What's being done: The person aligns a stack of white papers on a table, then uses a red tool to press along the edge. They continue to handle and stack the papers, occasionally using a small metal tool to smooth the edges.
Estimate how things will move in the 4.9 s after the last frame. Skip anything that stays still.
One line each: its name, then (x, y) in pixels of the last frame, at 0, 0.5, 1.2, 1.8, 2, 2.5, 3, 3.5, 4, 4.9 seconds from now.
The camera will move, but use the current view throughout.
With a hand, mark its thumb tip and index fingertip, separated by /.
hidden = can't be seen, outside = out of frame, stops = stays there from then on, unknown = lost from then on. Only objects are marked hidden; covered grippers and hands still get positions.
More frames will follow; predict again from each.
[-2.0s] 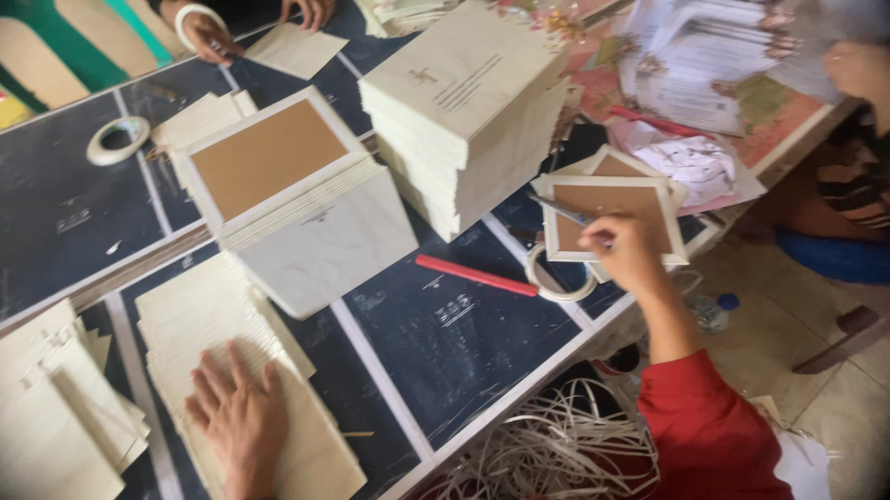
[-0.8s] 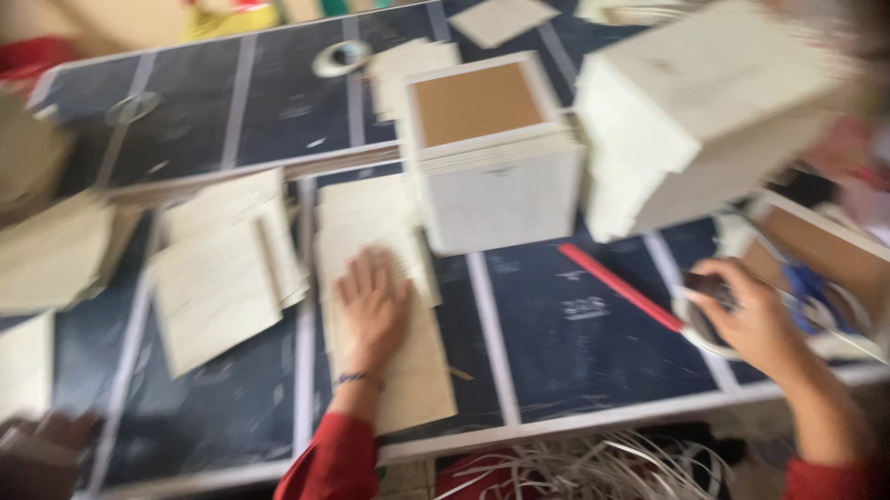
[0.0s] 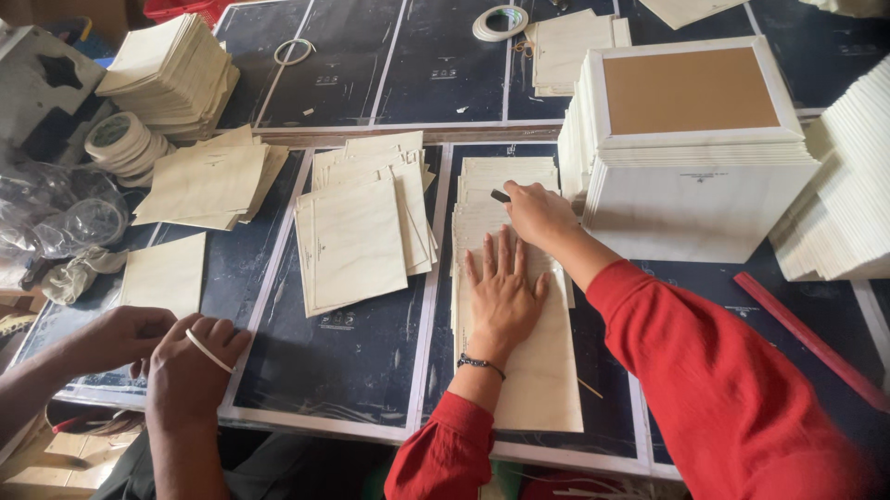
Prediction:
small metal cutter knife: (509, 200) (495, 177) (488, 167) (488, 162) (496, 167) (491, 193) (508, 230) (492, 215) (490, 205) (534, 284)
left hand: (547, 274)/(522, 240) (547, 277)/(524, 243) (547, 277)/(522, 241) (549, 275)/(522, 240) (548, 275)/(521, 239) (545, 277)/(519, 242) (536, 277)/(517, 262) (529, 283)/(520, 271) (528, 281)/(518, 270) (564, 350)/(532, 306)
right hand: (510, 206)/(508, 197) (503, 189)/(500, 174) (501, 176)/(494, 158) (504, 175)/(488, 152) (509, 181)/(493, 164) (501, 206)/(489, 195) (516, 241)/(501, 224) (502, 224)/(490, 216) (502, 217)/(487, 202) (551, 292)/(530, 271)

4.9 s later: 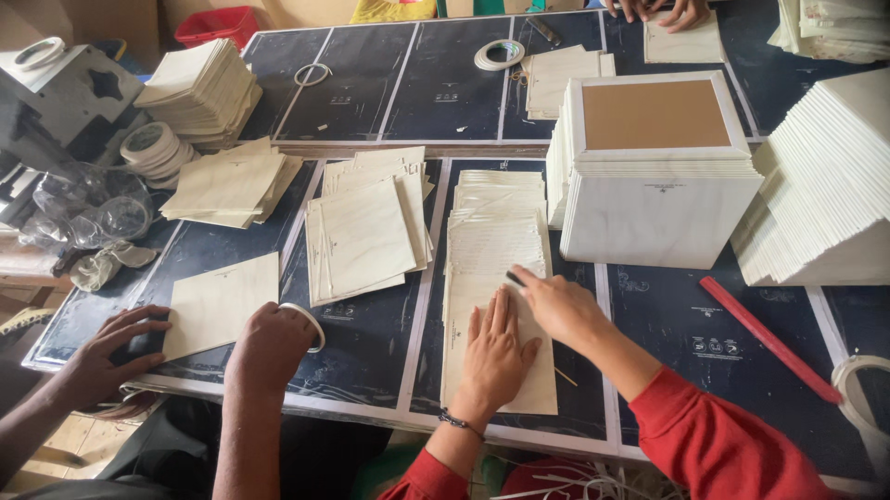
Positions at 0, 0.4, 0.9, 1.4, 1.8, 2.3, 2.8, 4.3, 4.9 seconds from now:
small metal cutter knife: (517, 281) (501, 281) (485, 258) (484, 245) (479, 237) (484, 236) (494, 252) hidden hidden
left hand: (541, 339)/(515, 300) (536, 353)/(513, 310) (537, 354)/(513, 313) (536, 353)/(512, 312) (538, 353)/(511, 312) (538, 353)/(509, 312) (537, 352)/(507, 308) (424, 289)/(420, 275) (363, 225)/(293, 224)
right hand: (532, 288)/(515, 270) (504, 301)/(500, 270) (502, 280)/(488, 247) (494, 265)/(487, 235) (488, 259)/(483, 227) (494, 260)/(484, 226) (508, 265)/(490, 238) (854, 345)/(831, 334) (623, 352)/(619, 332)

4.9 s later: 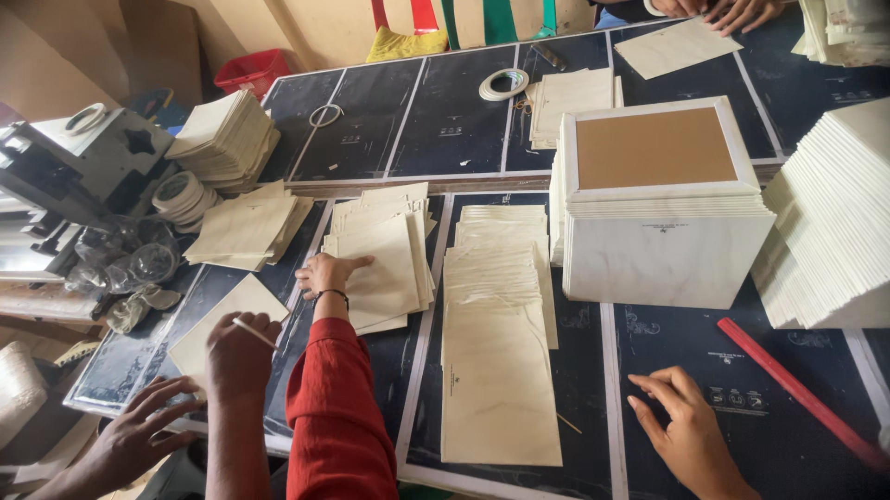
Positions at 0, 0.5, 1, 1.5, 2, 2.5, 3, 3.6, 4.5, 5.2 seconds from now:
stack of cream invitation cards: (378, 260) (379, 262) (377, 248) (521, 225) (797, 469) (758, 440) (819, 483) (795, 485) (779, 478) (800, 474)
floral printed invitation card: hidden hidden hidden hidden outside outside outside outside (725, 360) hidden
left hand: (372, 263)/(306, 264) (376, 262)/(312, 255) (355, 239)/(332, 250) (463, 237)/(457, 168) (736, 453)/(799, 397) (659, 410)/(603, 298) (726, 473)/(677, 362) (698, 406)/(704, 403) (706, 455)/(661, 414) (734, 487)/(679, 380)
right hand: (635, 400)/(630, 378) (627, 399)/(623, 377) (626, 396)/(621, 374) (736, 394)/(767, 359) outside (798, 472)/(827, 441) outside outside/(877, 463) (787, 377)/(836, 343) outside

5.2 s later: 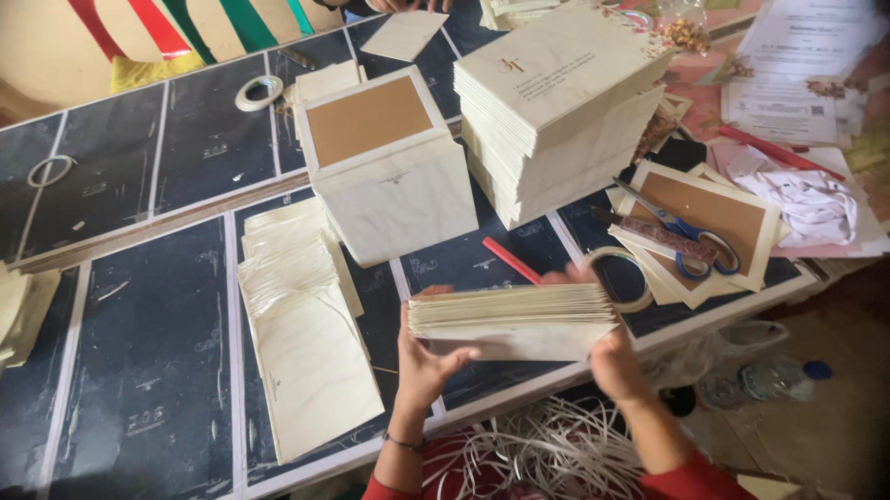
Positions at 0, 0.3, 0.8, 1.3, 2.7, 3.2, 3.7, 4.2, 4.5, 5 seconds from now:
stack of cream invitation cards: (512, 319) (513, 311) (510, 322) (512, 322) (491, 321) (522, 315) (492, 306) (501, 315) (500, 320) (489, 309)
left hand: (484, 351)/(438, 292) (487, 356)/(432, 268) (472, 367)/(398, 261) (475, 348)/(420, 265) (472, 337)/(434, 292) (470, 329)/(435, 277) (474, 347)/(417, 293) (501, 356)/(445, 297) (486, 351)/(427, 293) (481, 357)/(417, 281)
right hand: (615, 321)/(568, 270) (560, 355)/(583, 249) (580, 345)/(601, 237) (580, 336)/(572, 237) (467, 360)/(496, 264) (438, 381)/(414, 292) (516, 312)/(536, 286) (515, 335)/(526, 290) (531, 344)/(588, 227) (439, 407)/(428, 290)

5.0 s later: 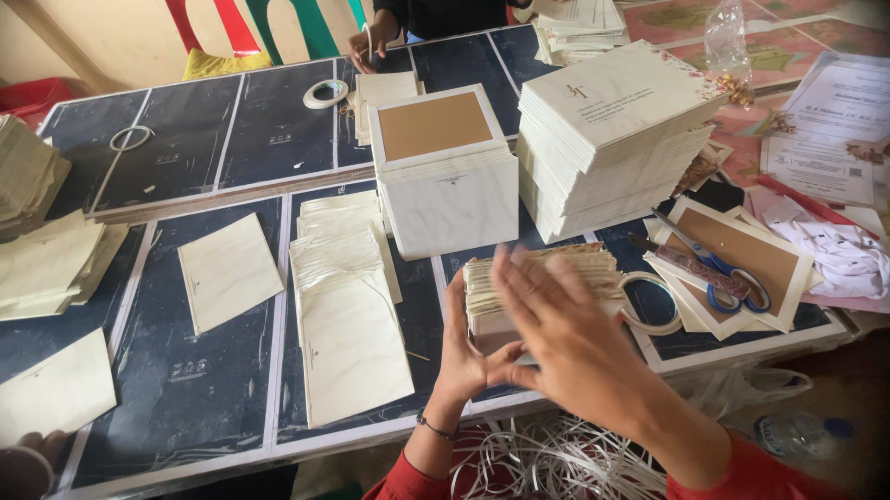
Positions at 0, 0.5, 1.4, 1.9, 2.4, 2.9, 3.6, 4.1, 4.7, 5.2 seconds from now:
stack of cream invitation cards: (540, 296) (528, 305) (540, 313) (536, 316) (537, 320) (535, 315) (538, 313) (538, 317) (544, 313) (534, 306)
left hand: (525, 341)/(471, 268) (522, 356)/(472, 274) (534, 350)/(475, 276) (533, 346)/(476, 282) (533, 342)/(487, 283) (536, 337)/(481, 272) (532, 337)/(487, 282) (533, 340)/(482, 279) (532, 337)/(479, 277) (528, 323)/(483, 269)
right hand: (484, 378)/(495, 266) (495, 371)/(511, 229) (486, 227)/(478, 102) (451, 267)/(444, 191) (452, 251)/(441, 164) (462, 239)/(443, 134) (452, 242)/(440, 164) (465, 238)/(447, 126) (441, 266)/(431, 198) (486, 224)/(460, 155)

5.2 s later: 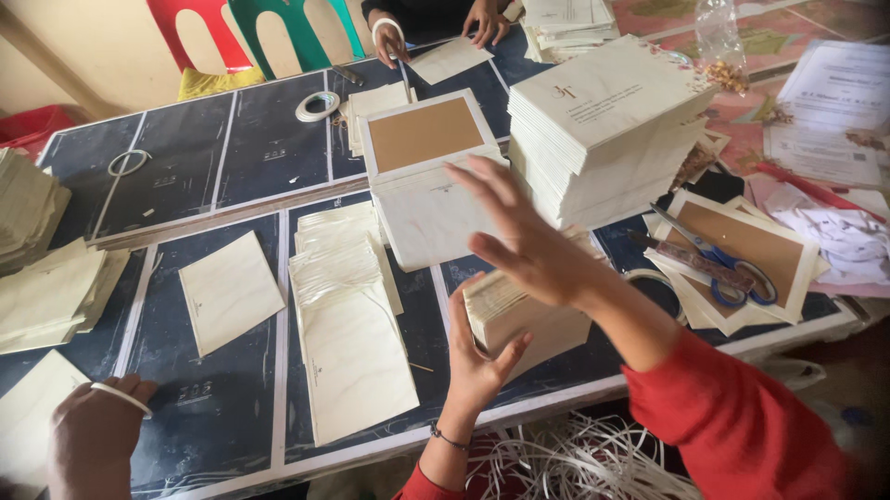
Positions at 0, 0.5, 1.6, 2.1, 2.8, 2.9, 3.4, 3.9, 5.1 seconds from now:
stack of cream invitation cards: (533, 315) (528, 306) (530, 307) (536, 303) (536, 311) (540, 304) (537, 310) (530, 324) (580, 325)
left hand: (527, 332)/(480, 280) (491, 351)/(486, 278) (532, 361)/(491, 280) (533, 338)/(491, 292) (527, 329)/(492, 295) (528, 332)/(493, 296) (510, 332)/(489, 324) (534, 364)/(528, 300) (560, 362)/(525, 319)
right hand: (475, 240)/(447, 169) (513, 346)/(500, 280) (517, 342)/(517, 266) (508, 384)/(516, 242) (563, 347)/(569, 225) (556, 329)/(613, 185) (560, 317)/(572, 290) (555, 346)/(576, 352) (535, 404)/(528, 277)

